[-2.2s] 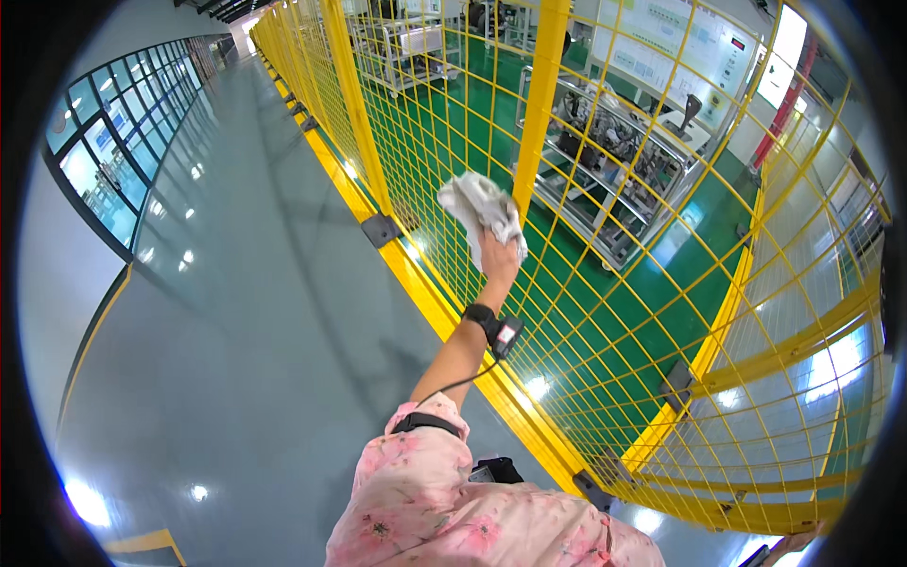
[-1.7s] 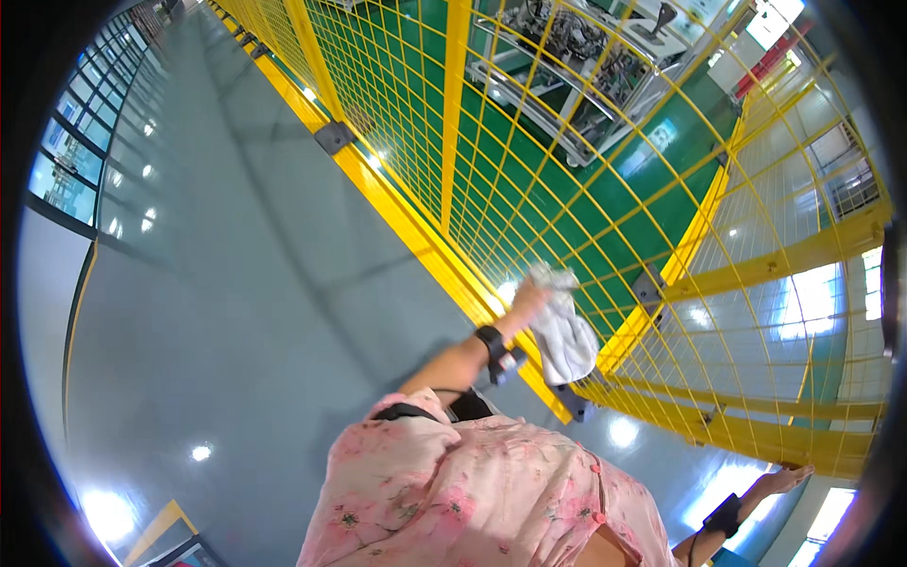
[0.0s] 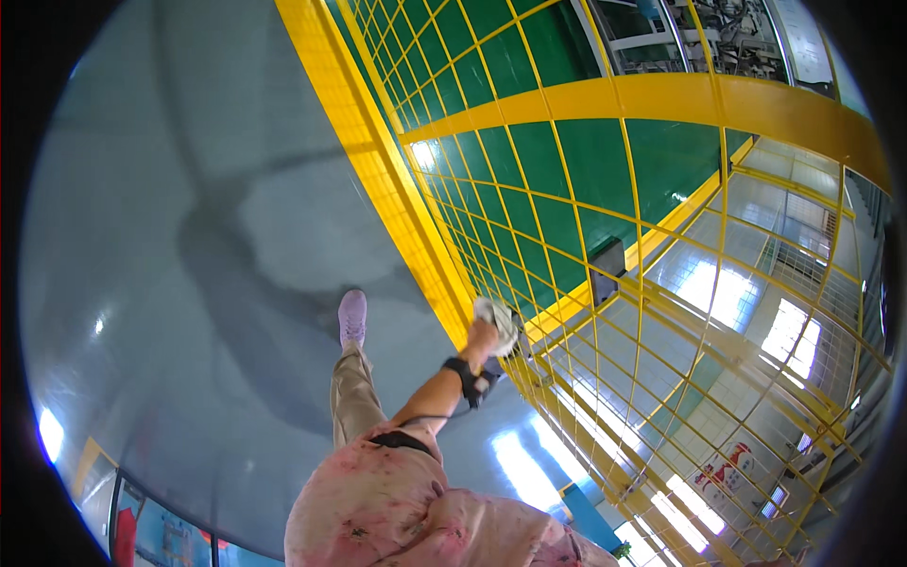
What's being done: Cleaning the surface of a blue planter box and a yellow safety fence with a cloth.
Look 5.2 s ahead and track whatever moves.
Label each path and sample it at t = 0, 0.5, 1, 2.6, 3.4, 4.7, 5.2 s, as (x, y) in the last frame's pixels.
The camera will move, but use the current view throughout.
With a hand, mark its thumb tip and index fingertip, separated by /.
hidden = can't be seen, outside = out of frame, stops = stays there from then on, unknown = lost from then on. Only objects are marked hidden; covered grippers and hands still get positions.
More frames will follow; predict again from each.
white cleaning cloth: (499, 325) (433, 166) (537, 373) (581, 431) (603, 437) outside outside
left hand: (491, 314)/(492, 310) (453, 182)/(456, 181) (543, 366)/(546, 372) (594, 414)/(594, 405) (626, 437)/(629, 426) outside outside

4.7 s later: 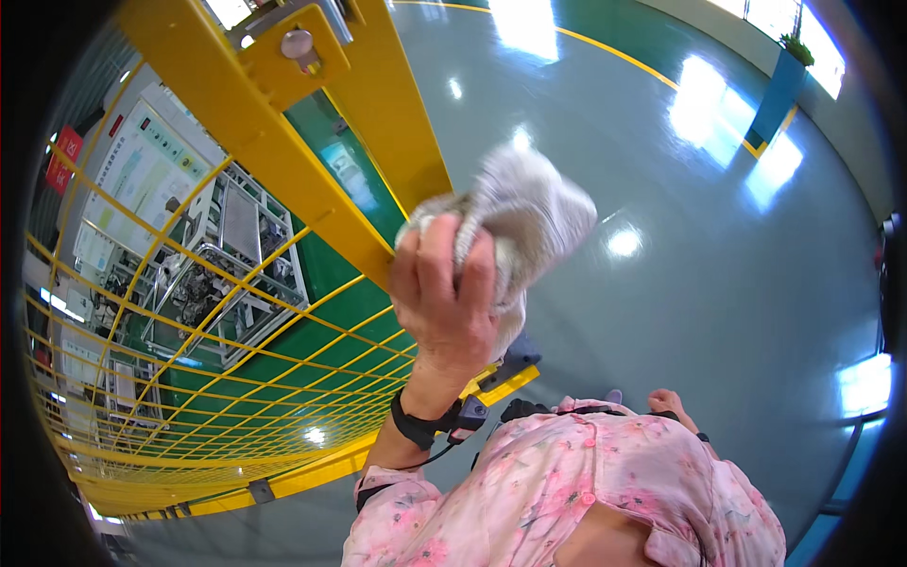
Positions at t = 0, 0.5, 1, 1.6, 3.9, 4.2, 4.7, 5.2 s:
white cleaning cloth: (507, 234) (481, 221) (477, 219) (213, 27) (434, 123) (384, 62) (420, 239) (376, 226)
left hand: (503, 269)/(502, 245) (461, 221)/(459, 197) (440, 219)/(435, 169) unknown
right hand: (651, 401)/(651, 400) (648, 335)/(647, 334) (659, 311)/(658, 310) (659, 313)/(656, 314) (459, 123)/(379, 84) (369, 60)/(339, 10) (424, 248)/(373, 216) (400, 239)/(366, 186)

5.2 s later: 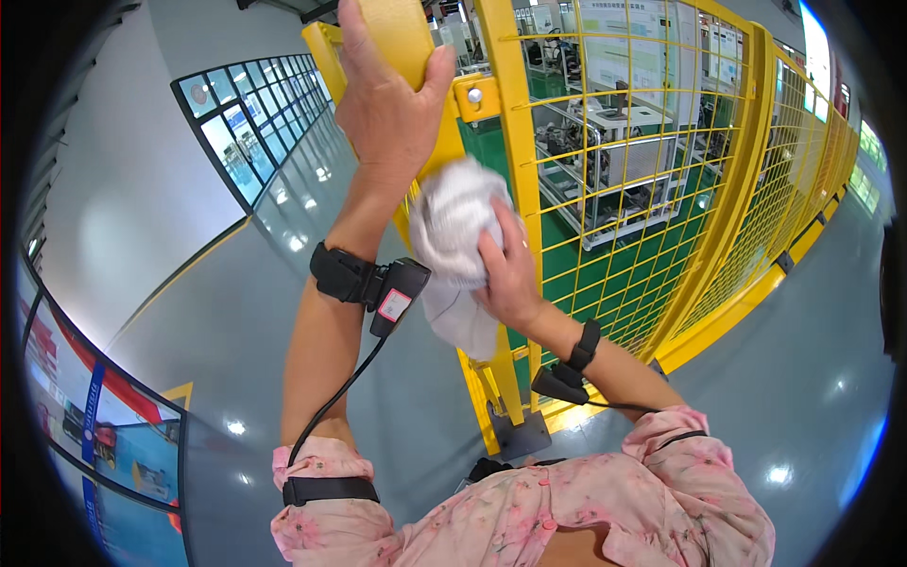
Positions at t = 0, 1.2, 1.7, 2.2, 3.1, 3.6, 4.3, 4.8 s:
white cleaning cloth: (459, 241) (578, 148) (524, 243) (500, 134) (662, 10) (729, 123) (725, 153) (719, 88)
left hand: (456, 55)/(357, 1) (450, 52)/outside (433, 69)/(331, 24) (431, 73)/(325, 26) (396, 83)/(313, 36) (378, 74)/(304, 36) (362, 83)/(291, 52) (365, 79)/(295, 48)
right hand: (474, 267)/(477, 225) (591, 185)/(604, 143) (557, 257)/(538, 238) (536, 134)/(514, 105) outside (719, 139)/(733, 131) (717, 154)/(726, 147) (716, 110)/(722, 101)

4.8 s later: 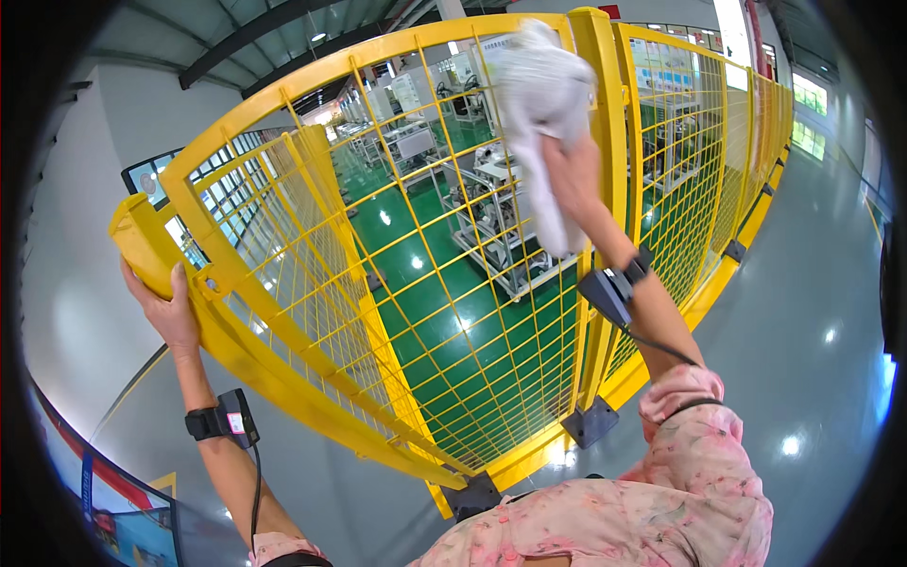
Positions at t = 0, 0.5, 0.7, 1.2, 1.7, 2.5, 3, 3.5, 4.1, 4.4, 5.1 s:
white cleaning cloth: (543, 113) (492, 205) (484, 271) (437, 156) (435, 191) (361, 218) (421, 322) (310, 314) (452, 414) (353, 383) (446, 425)
right hand: (541, 144)/(553, 126) (503, 242)/(498, 221) (495, 292)/(496, 268) (466, 178)/(457, 133) (452, 203)/(455, 165) (381, 241)/(384, 199) (430, 337)/(416, 325) (352, 311)/(329, 296) (460, 409)/(440, 401) (395, 364)/(371, 351) (456, 410)/(442, 397)

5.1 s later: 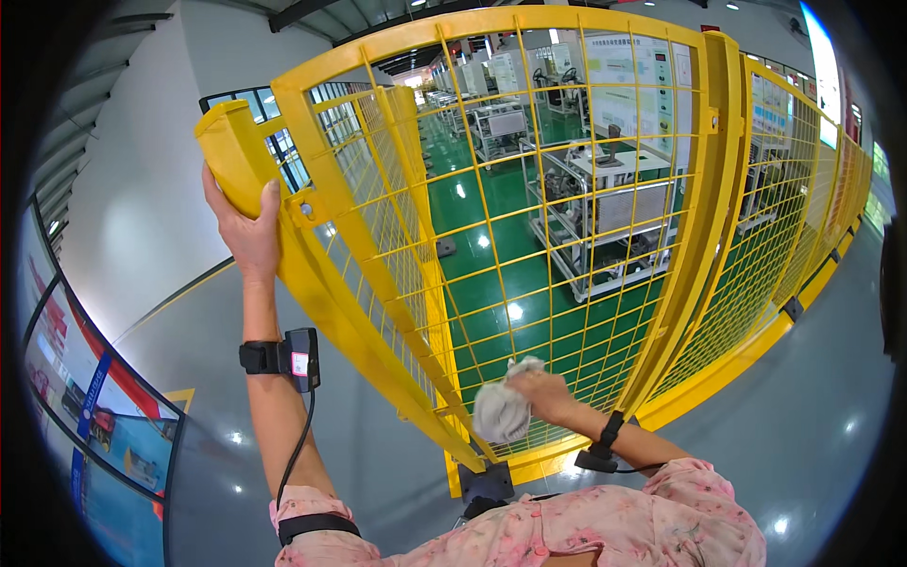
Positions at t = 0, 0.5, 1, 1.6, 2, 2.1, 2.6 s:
white cleaning cloth: (505, 405) (444, 361) (526, 412) (571, 328) (577, 367) (590, 353) (582, 348)
right hand: (518, 393)/(509, 377) (473, 362)/(465, 354) (546, 404)/(538, 385) (571, 329)/(586, 305) (592, 364)/(599, 341) (601, 346)/(612, 324) (599, 340)/(604, 324)

